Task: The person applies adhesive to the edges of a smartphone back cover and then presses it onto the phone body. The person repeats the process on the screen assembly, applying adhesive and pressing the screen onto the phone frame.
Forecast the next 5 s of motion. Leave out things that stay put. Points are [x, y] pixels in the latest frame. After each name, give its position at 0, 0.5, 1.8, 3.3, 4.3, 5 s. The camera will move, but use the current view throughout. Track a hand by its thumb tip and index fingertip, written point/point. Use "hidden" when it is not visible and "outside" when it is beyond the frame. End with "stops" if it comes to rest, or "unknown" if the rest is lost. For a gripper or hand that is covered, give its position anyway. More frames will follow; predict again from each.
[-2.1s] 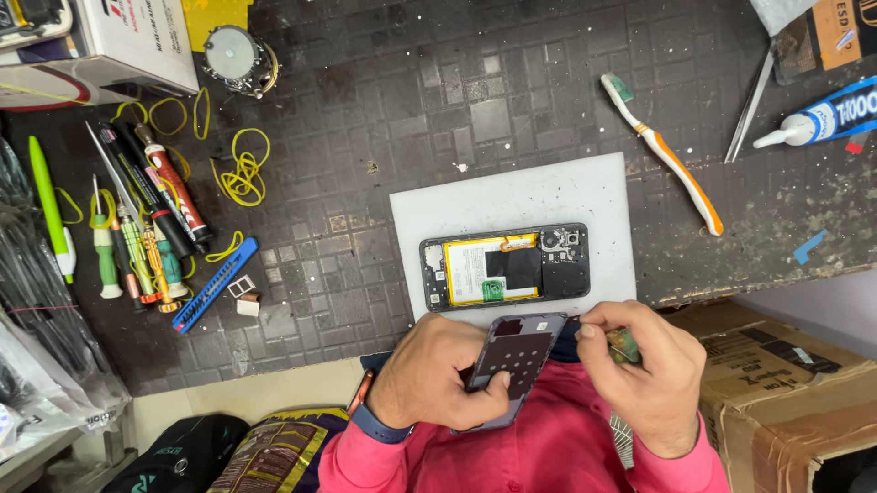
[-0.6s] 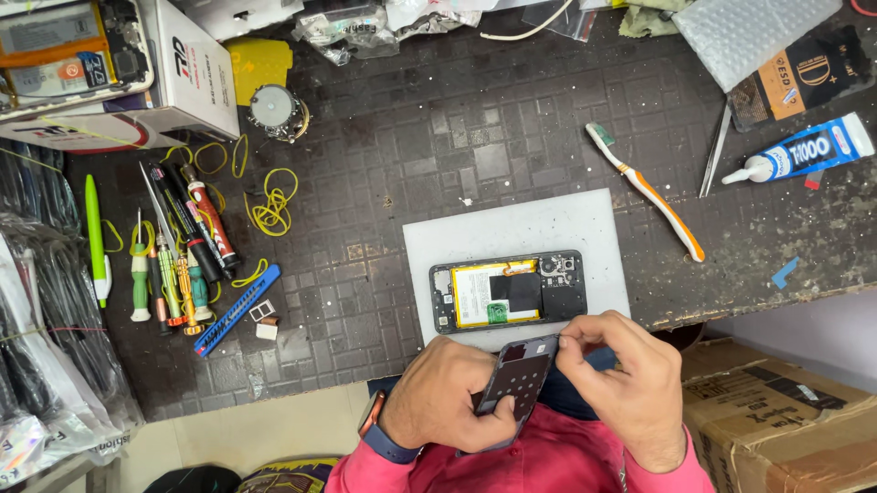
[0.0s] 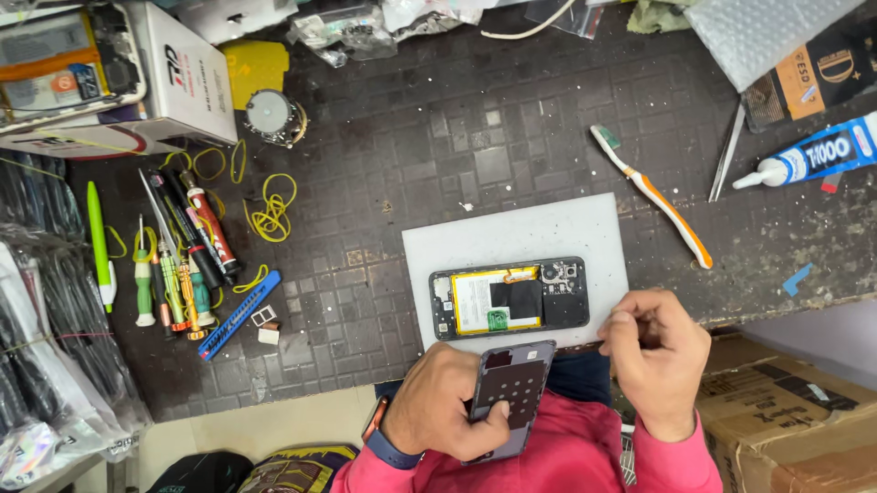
gray smartphone back cover: [510, 397] [515, 394] [532, 368] [564, 368] [557, 361] [584, 362]
left hand: [502, 409]/[487, 409] [507, 407]/[495, 403] [531, 380]/[524, 374] [519, 369]/[517, 368] [515, 359]/[506, 354] [434, 327]/[427, 328]
right hand: [618, 311]/[619, 311] [645, 316]/[628, 334] [562, 398]/[566, 388] [585, 400]/[577, 373] [570, 388]/[579, 365] [601, 391]/[592, 370]

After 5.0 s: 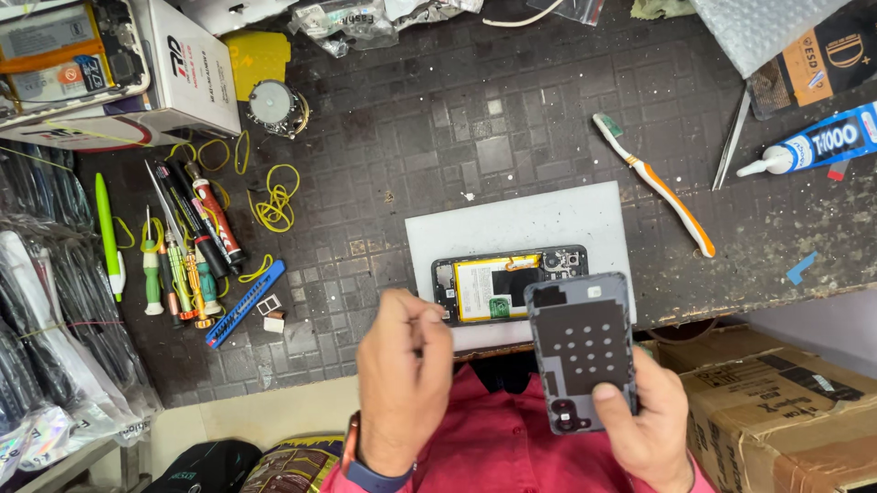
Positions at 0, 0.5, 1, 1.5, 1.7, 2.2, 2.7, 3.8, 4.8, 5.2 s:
gray smartphone back cover: [584, 352] [581, 347] [572, 337] [569, 331] [568, 329] [587, 328] [539, 302] [564, 402] [525, 347] [532, 342]
left hand: [431, 318]/[424, 319] [440, 330]/[432, 345] [539, 364]/[522, 363] [531, 360]/[519, 363] [531, 358]/[517, 360] [526, 353]/[525, 349] [520, 339]/[506, 349] [567, 406]/[552, 393] [543, 385]/[539, 363] [547, 386]/[533, 395]
right hand: [601, 380]/[593, 359] [598, 377]/[590, 351] [590, 370]/[586, 347] [585, 362]/[585, 351] [582, 364]/[581, 350] [601, 362]/[592, 341] [578, 375]/[588, 352] [606, 355]/[605, 343] [649, 346]/[648, 342] [634, 343]/[637, 332]

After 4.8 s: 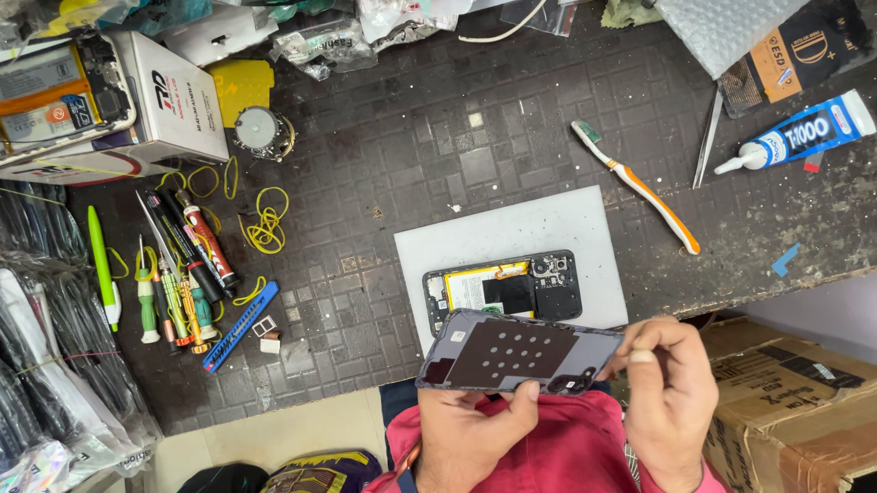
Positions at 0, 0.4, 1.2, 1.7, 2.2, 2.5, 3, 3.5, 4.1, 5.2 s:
gray smartphone back cover: [518, 353] [524, 348] [533, 335] [526, 329] [593, 381] [597, 392] [604, 393] [594, 392] [598, 383] [600, 425]
left hand: [536, 391]/[531, 368] [540, 391]/[526, 401] [530, 385]/[507, 392] [516, 372]/[494, 382] [562, 420]/[542, 417] [559, 416]/[546, 406] [552, 407]/[548, 396] [554, 416]/[546, 404] [561, 419]/[553, 411] [560, 435]/[557, 423]
right hand: [640, 347]/[638, 342] [625, 345]/[627, 333] [601, 372]/[606, 358] [612, 372]/[613, 368] [646, 358]/[655, 325] [655, 366]/[650, 358] [665, 355]/[659, 347] [658, 348]/[650, 332] [656, 337]/[651, 334] [648, 365]/[638, 342]

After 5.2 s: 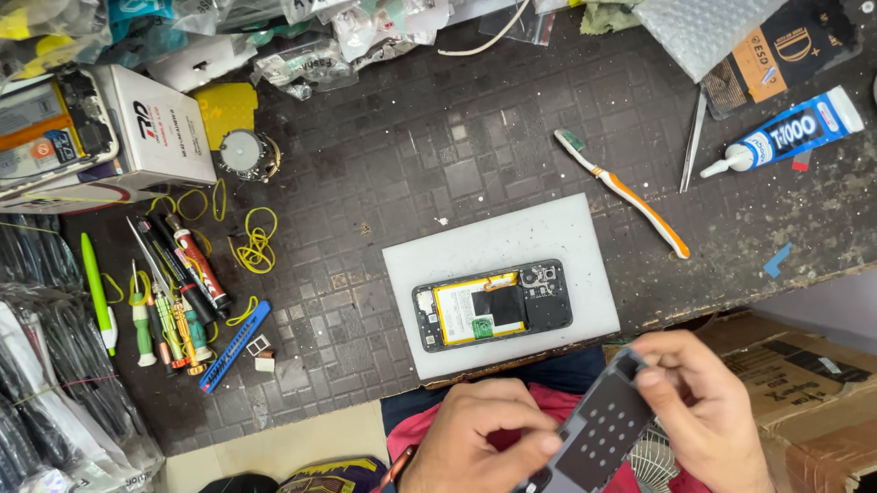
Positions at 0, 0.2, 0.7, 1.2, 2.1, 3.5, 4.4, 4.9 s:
gray smartphone back cover: [596, 435] [575, 374] [418, 381] [389, 377] [525, 292] [512, 297] stops
blue T-7000 glue tube: [792, 131] [792, 131] [792, 131] [792, 131] [792, 129] [666, 382] [738, 372] [719, 393]
small white glue cap: [714, 168] [714, 168] [714, 168] [714, 168] hidden [540, 384] [414, 202] [414, 202]
left hand: [554, 448]/[552, 436] [507, 429]/[525, 387] [404, 372]/[401, 331] [335, 383]/[406, 333] [533, 298]/[533, 239] [543, 394]/[537, 383] [489, 315]/[474, 280] [576, 367]/[572, 359]
right hand: [644, 374]/[634, 350] [661, 363]/[657, 340] [634, 318]/[654, 282] [749, 177]/[750, 168] [779, 185]/[811, 165] [701, 351]/[635, 352] [759, 355]/[687, 345] [732, 403]/[673, 362]

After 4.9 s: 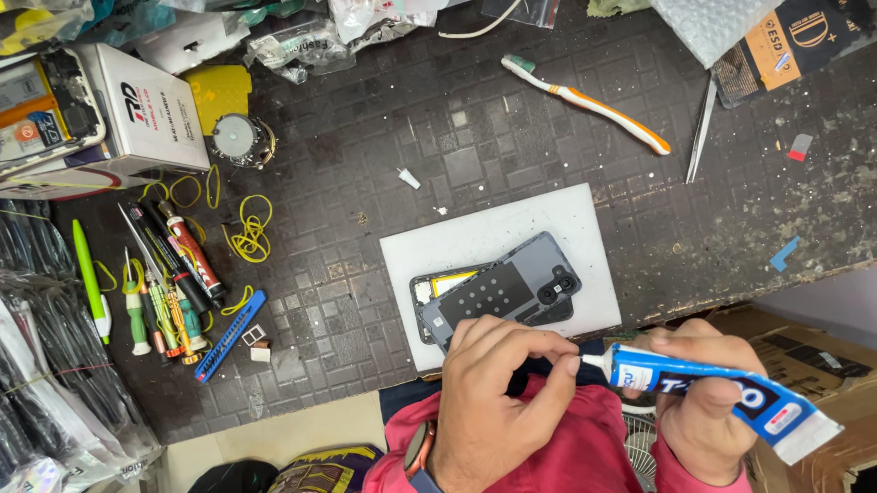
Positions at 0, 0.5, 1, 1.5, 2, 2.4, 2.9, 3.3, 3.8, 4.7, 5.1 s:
gray smartphone back cover: [503, 290] [503, 290] [503, 290] [503, 290] [503, 290] [503, 290] [503, 290] [503, 293] [512, 319] [528, 269] [530, 268]
blue T-7000 glue tube: [713, 388] [706, 392] [736, 374] [723, 374] [715, 368] [712, 363] [813, 333] [730, 339] [678, 343] [576, 392] [566, 394]
left hand: [568, 362]/[564, 353] [562, 365]/[555, 359] [463, 342]/[463, 365] [583, 394]/[572, 364] [597, 395]/[586, 378] [590, 388]/[596, 385] [498, 358]/[490, 360] [455, 329]/[425, 293] [478, 351]/[460, 326] [495, 296]/[504, 255] [492, 296]/[498, 249]
right hand: [726, 397]/[667, 355] [715, 404]/[665, 357] [760, 366]/[684, 350] [749, 360]/[674, 358] [740, 343]/[670, 359] [744, 342]/[675, 356] [855, 324]/[790, 333] [775, 326]/[700, 325] [699, 338]/[654, 319] [590, 376]/[575, 359] [583, 374]/[563, 357]

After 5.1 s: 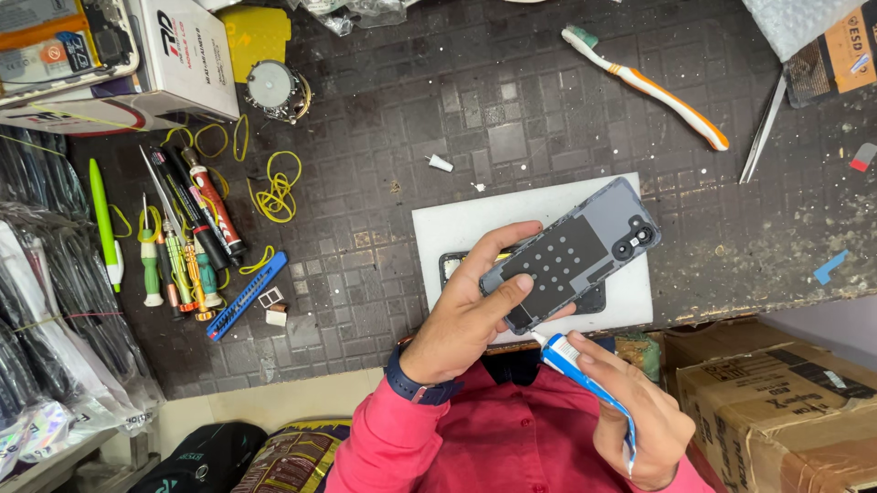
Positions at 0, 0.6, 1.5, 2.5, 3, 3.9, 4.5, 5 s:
gray smartphone back cover: [570, 255] [572, 258] [577, 265] [580, 270] stops
blue T-7000 glue tube: [598, 389] [606, 389] [640, 383] [666, 377] [665, 379] [690, 374] [709, 365] [720, 362]
left hand: [528, 280]/[537, 231] [528, 281]/[538, 232] [529, 288]/[543, 241] [531, 292]/[543, 248] stops
right hand: [612, 369]/[594, 350] [623, 373]/[608, 350] [661, 365]/[650, 342] [690, 360]/[677, 343] [687, 363]/[676, 346] [710, 363]/[696, 347] [723, 365]/[714, 345] [739, 360]/[728, 347]

